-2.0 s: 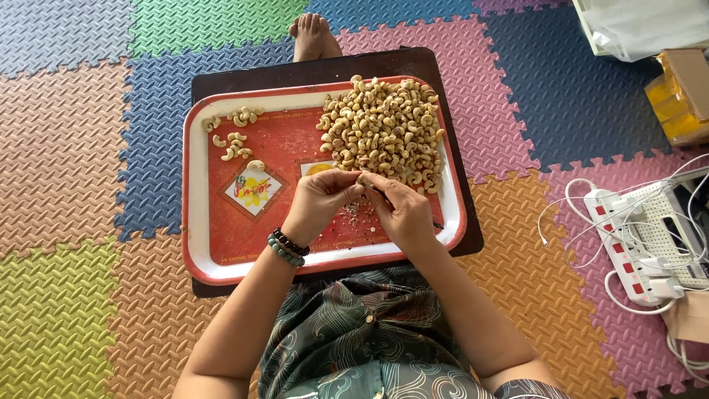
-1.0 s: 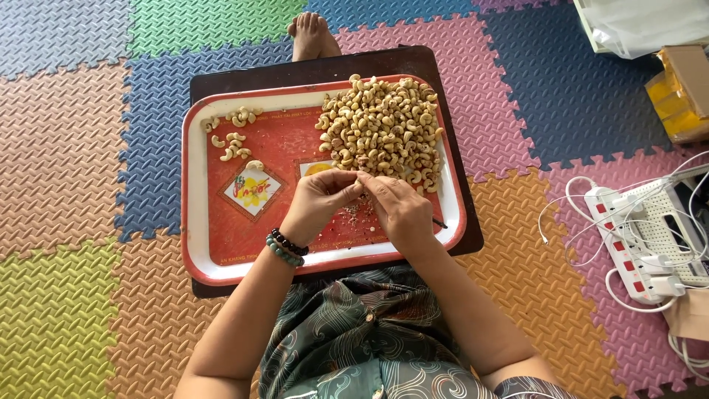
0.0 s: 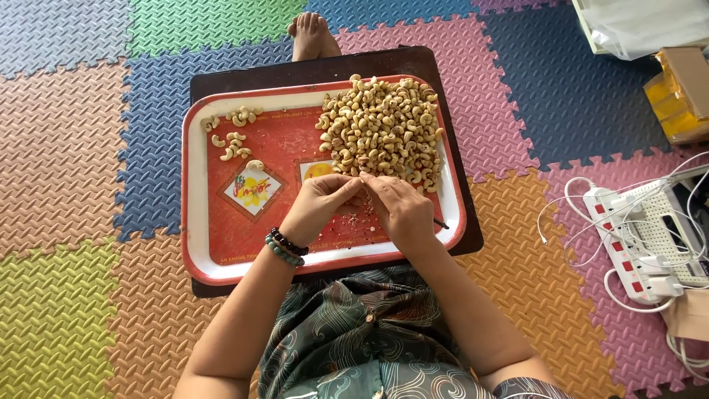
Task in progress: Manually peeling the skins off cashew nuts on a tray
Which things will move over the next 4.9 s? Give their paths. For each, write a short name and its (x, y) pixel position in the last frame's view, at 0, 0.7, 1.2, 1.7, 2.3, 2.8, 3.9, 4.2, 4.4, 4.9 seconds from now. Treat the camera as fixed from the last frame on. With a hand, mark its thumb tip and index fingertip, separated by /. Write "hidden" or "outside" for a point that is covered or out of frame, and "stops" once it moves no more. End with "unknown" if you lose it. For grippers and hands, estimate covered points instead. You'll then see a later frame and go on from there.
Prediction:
cashew nut: (361, 178) (361, 176) (362, 174) (361, 176) (300, 152) (248, 130) stops
left hand: (355, 181)/(360, 181) (354, 182)/(358, 175) (353, 180)/(358, 172) (350, 178)/(360, 174) (298, 148)/(299, 139) (328, 149)/(324, 144) (359, 181)/(364, 167) stops
right hand: (371, 188)/(362, 175) (372, 190)/(363, 178) (369, 187)/(363, 174) (373, 185)/(366, 172) (371, 185)/(364, 174) (373, 185)/(366, 175) (372, 187)/(366, 176) (372, 189)/(366, 178) (376, 188)/(369, 179) (385, 179)/(381, 169)

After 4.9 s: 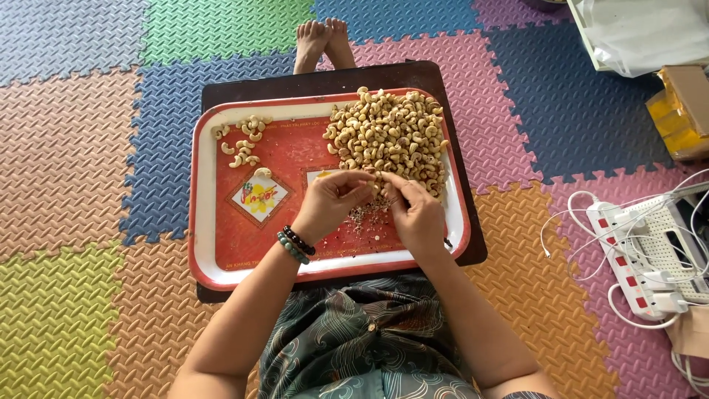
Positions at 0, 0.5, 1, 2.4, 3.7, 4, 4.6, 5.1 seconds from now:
cashew nut: (378, 181) (372, 180) (373, 180) (367, 180) stops
left hand: (367, 187)/(371, 176) (369, 189)/(367, 176) (369, 189)/(368, 177) (360, 180)/(365, 167) (357, 184)/(359, 169) stops
right hand: (390, 187)/(386, 176) (381, 193)/(375, 177) (386, 189)/(379, 176) (377, 192)/(371, 181) (371, 195)/(365, 184) stops

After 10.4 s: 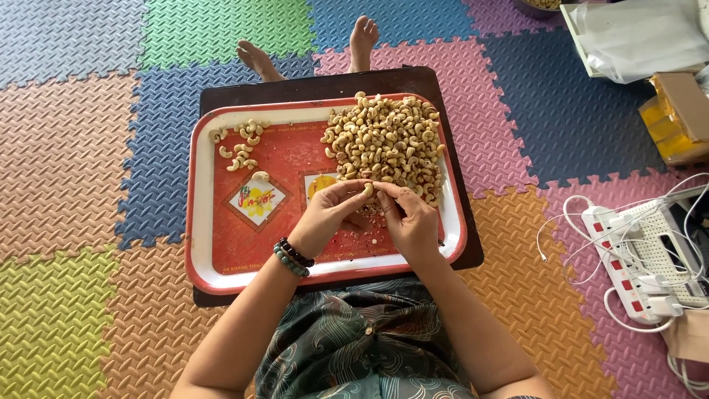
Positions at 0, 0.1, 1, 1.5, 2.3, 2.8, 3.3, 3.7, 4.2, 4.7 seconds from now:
cashew nut: (368, 190) (368, 188) (365, 189) (325, 175) (263, 153) stops
left hand: (363, 194)/(368, 181) (362, 193)/(367, 181) (361, 193)/(364, 182) (300, 154)/(307, 147) (359, 196)/(357, 177) (362, 206)/(361, 188) (359, 205)/(353, 170) (360, 205)/(354, 173) (361, 203)/(356, 173) (353, 198)/(362, 184)
right hand: (380, 193)/(373, 185) (377, 195)/(372, 186) (379, 193)/(374, 185) (383, 191)/(376, 183) (375, 197)/(369, 185) (366, 202)/(361, 193) (374, 198)/(369, 189) stops

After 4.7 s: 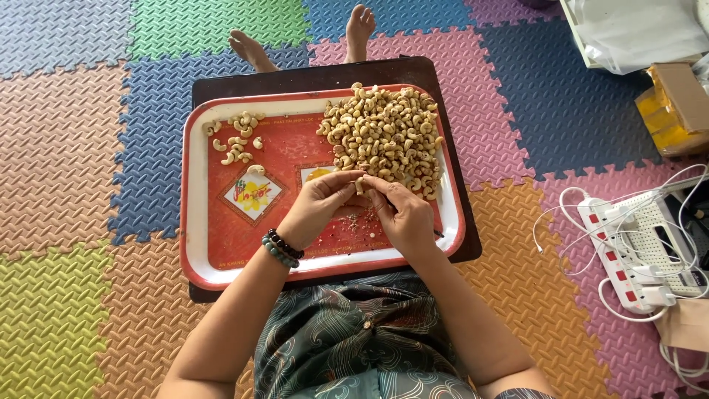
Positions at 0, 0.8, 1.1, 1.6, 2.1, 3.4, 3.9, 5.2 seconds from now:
cashew nut: (359, 185) (335, 174) (313, 169) (276, 160) stops
left hand: (349, 188)/(359, 174) (325, 176)/(334, 154) (296, 156)/(288, 132) (361, 191)/(367, 182) (355, 190)/(373, 190) (358, 187)/(355, 171) (360, 187)/(360, 167) (358, 194)/(359, 178)
right hand: (370, 191)/(363, 179) (381, 187)/(373, 175) (387, 183)/(380, 173) (387, 183)/(382, 172) (389, 181)/(383, 173) (374, 188)/(367, 173) (369, 192)/(362, 176) (369, 193)/(363, 178)

